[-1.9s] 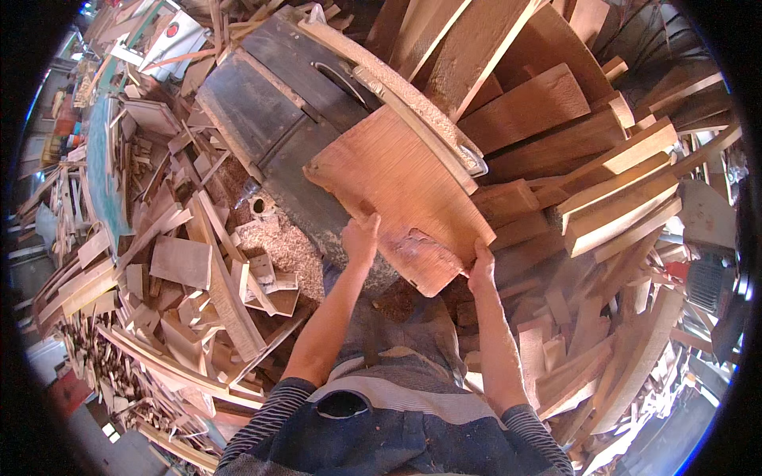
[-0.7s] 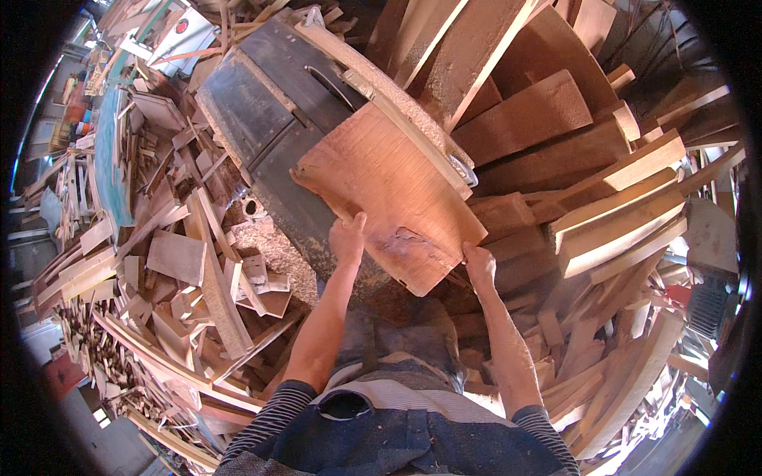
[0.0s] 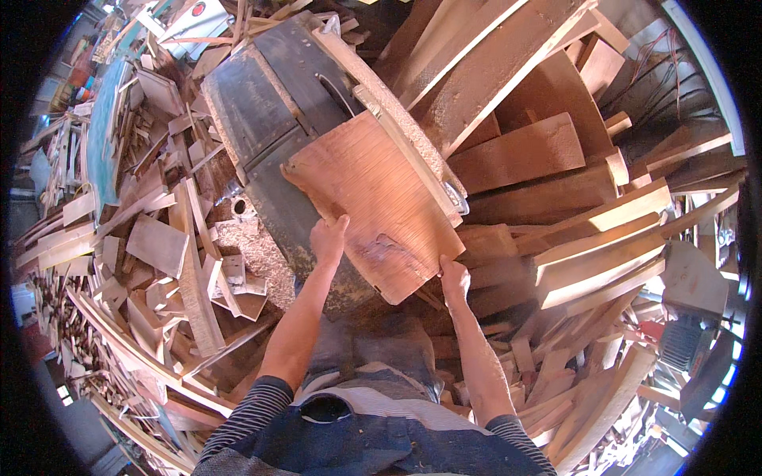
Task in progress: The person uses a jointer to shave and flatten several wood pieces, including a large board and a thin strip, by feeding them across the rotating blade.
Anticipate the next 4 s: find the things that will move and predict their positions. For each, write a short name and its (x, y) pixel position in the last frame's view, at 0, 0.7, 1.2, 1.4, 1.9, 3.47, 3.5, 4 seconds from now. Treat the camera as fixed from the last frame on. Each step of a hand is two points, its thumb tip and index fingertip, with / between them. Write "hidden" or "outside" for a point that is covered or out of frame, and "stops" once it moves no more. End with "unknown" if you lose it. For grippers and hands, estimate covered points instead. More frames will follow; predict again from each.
wide reddish wooden board: (373, 205) (368, 195) (364, 189) (361, 186) (357, 179) (338, 151) (337, 152) (332, 143)
left hand: (346, 215)/(337, 221) (342, 206)/(332, 213) (333, 199)/(325, 206) (331, 196)/(324, 203) (329, 187)/(319, 196) (399, 214)/(387, 185) (398, 214)/(386, 184) (391, 205)/(379, 181)
right hand: (442, 255)/(440, 273) (439, 246)/(436, 263) (433, 237)/(429, 255) (431, 234)/(428, 252) (427, 227)/(425, 244) (409, 197)/(405, 207) (408, 197)/(404, 207) (403, 188)/(401, 189)

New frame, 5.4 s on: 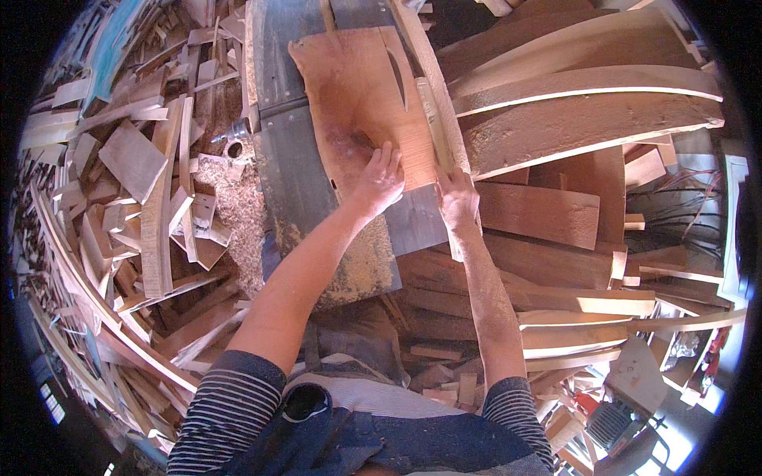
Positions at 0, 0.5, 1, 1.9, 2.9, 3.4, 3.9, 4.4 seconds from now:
wide reddish wooden board: (361, 105) (359, 100) (357, 90) (352, 72) (351, 65) (346, 58) (339, 41) outside
thin wooden strip: hidden hidden hidden hidden hidden hidden (384, 30) (381, 14)
left hand: (398, 182)/(394, 165) (393, 187)/(389, 154) (392, 174)/(385, 143) (385, 156)/(378, 127) (386, 143)/(380, 116) (387, 134)/(376, 109) (380, 105)/(373, 84) (203, 9)/(204, 1)
right hand: (438, 182)/(437, 165) (438, 176)/(433, 159) (433, 161)/(430, 149) (427, 142)/(424, 127) (425, 130)/(422, 120) (421, 123)/(420, 110) (415, 90)/(414, 82) (431, 19)/(439, 22)

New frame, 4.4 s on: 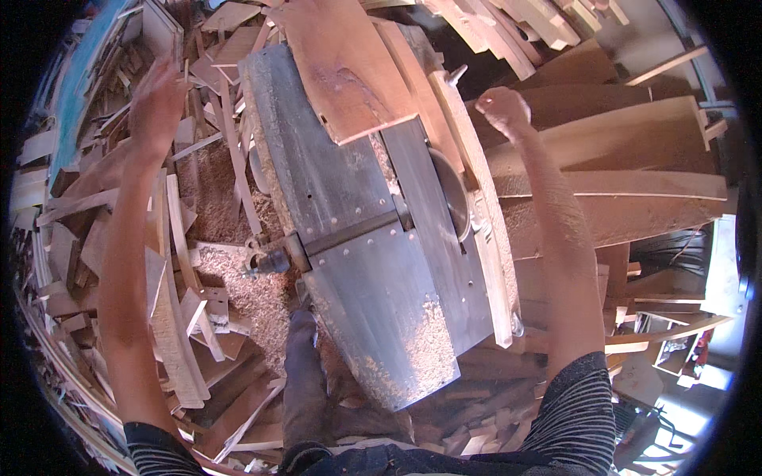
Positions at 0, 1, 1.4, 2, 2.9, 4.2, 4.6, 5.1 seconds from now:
wide reddish wooden board: (343, 65) (325, 51) (351, 102) (261, 157) (458, 403) (450, 335) (462, 336) (463, 334)
thin wooden strip: (417, 89) (576, 207) outside outside outside hidden hidden hidden
left hand: (187, 83)/(186, 70) (335, 126)/(328, 130) (327, 129)/(335, 105) (230, 234)/(230, 197) (408, 427)/(405, 410) (414, 326)/(396, 323) (419, 323)/(398, 324) (425, 320)/(407, 326)
right hand: (478, 105)/(482, 105) (590, 276)/(601, 265) outside outside outside (480, 372)/(466, 370) (486, 366)/(472, 366) (484, 367)/(472, 375)

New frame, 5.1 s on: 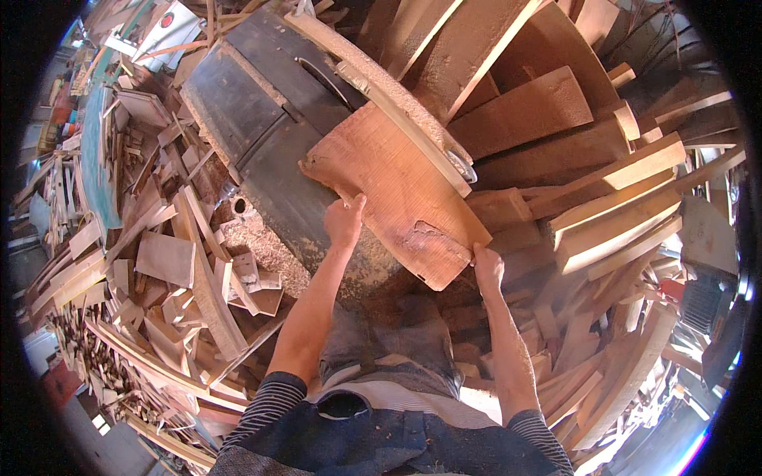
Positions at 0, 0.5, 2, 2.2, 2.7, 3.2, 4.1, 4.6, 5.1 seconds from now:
wide reddish wooden board: (395, 193) (397, 197) (413, 218) (407, 207) (407, 202) (394, 188) (384, 168) (378, 163) (365, 154)
left hand: (361, 195)/(355, 210) (359, 210)/(350, 214) (376, 226)/(363, 243) (375, 214)/(361, 232) (374, 206)/(365, 231) (363, 195)/(353, 219) (347, 178)/(340, 202) (316, 264)/(308, 269) (333, 259)/(309, 259)
right hand: (478, 242)/(474, 259) (481, 246)/(470, 244) (471, 271)/(459, 272) (471, 258)/(459, 261) (474, 256)/(471, 270) (464, 240)/(462, 261) (452, 219)/(448, 238) (443, 209)/(441, 226) (435, 197)/(434, 217)

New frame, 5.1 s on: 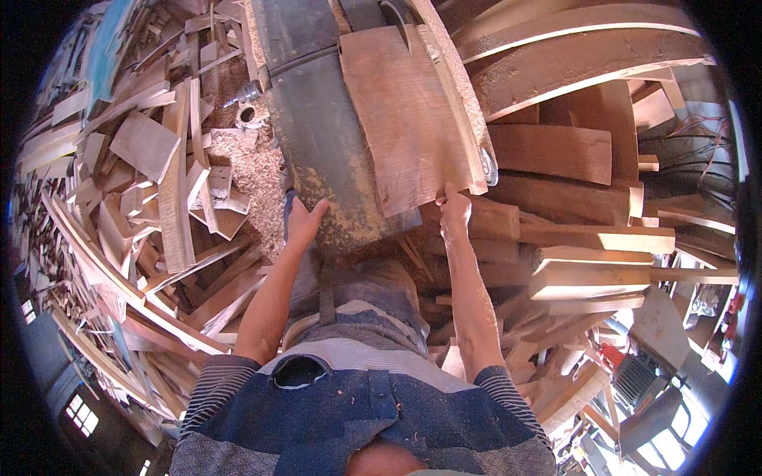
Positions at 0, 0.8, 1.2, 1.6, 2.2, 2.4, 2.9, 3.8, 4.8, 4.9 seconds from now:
wide reddish wooden board: (402, 117) (398, 99) (401, 89) (399, 82) (390, 73) (385, 73) (405, 66) (381, 52) (374, 37) (373, 37)
left hand: (327, 201)/(300, 193) (327, 202)/(307, 196) (328, 202)/(305, 196) (327, 203)/(300, 197) (332, 200)/(309, 196) (330, 201)/(309, 196) (341, 190)/(318, 168) (411, 131)/(408, 111) (405, 110)/(403, 92) (404, 109)/(403, 91)
right hand: (448, 184)/(440, 202) (443, 157)/(434, 175) (439, 148)/(432, 168) (433, 142)/(426, 153) (434, 132)/(428, 138) (431, 129)/(427, 135) (416, 122)/(412, 129) (450, 122)/(455, 113) (446, 98)/(439, 86) (445, 96)/(438, 85)

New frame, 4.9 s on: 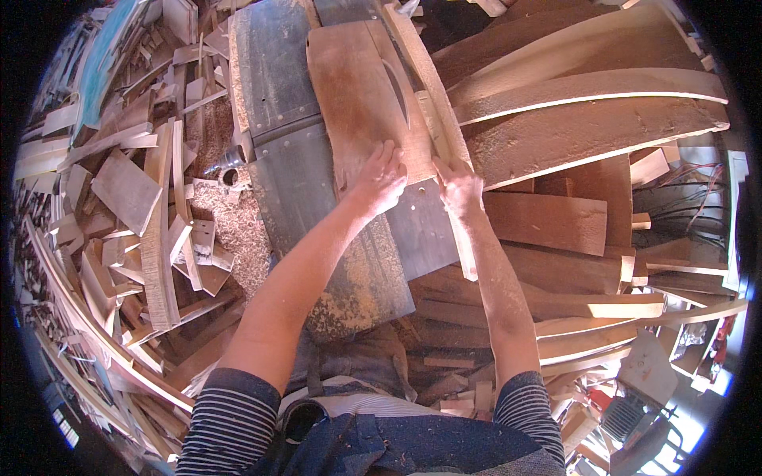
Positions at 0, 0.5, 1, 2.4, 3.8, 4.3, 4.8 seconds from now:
wide reddish wooden board: (366, 101) (361, 91) (358, 83) (345, 68) stops
thin wooden strip: hidden hidden hidden (380, 34) (553, 116) (519, 474) (482, 466)
left hand: (397, 186)/(396, 166) (393, 176)/(392, 154) (390, 165)/(389, 145) (353, 221)/(362, 212) (330, 224)/(335, 221) (325, 230)/(325, 218) (332, 267)/(333, 249)
right hand: (441, 172)/(434, 160) (436, 160)/(432, 149) (432, 152)/(428, 138) (411, 90)/(408, 80) (571, 185)/(578, 184) outside outside

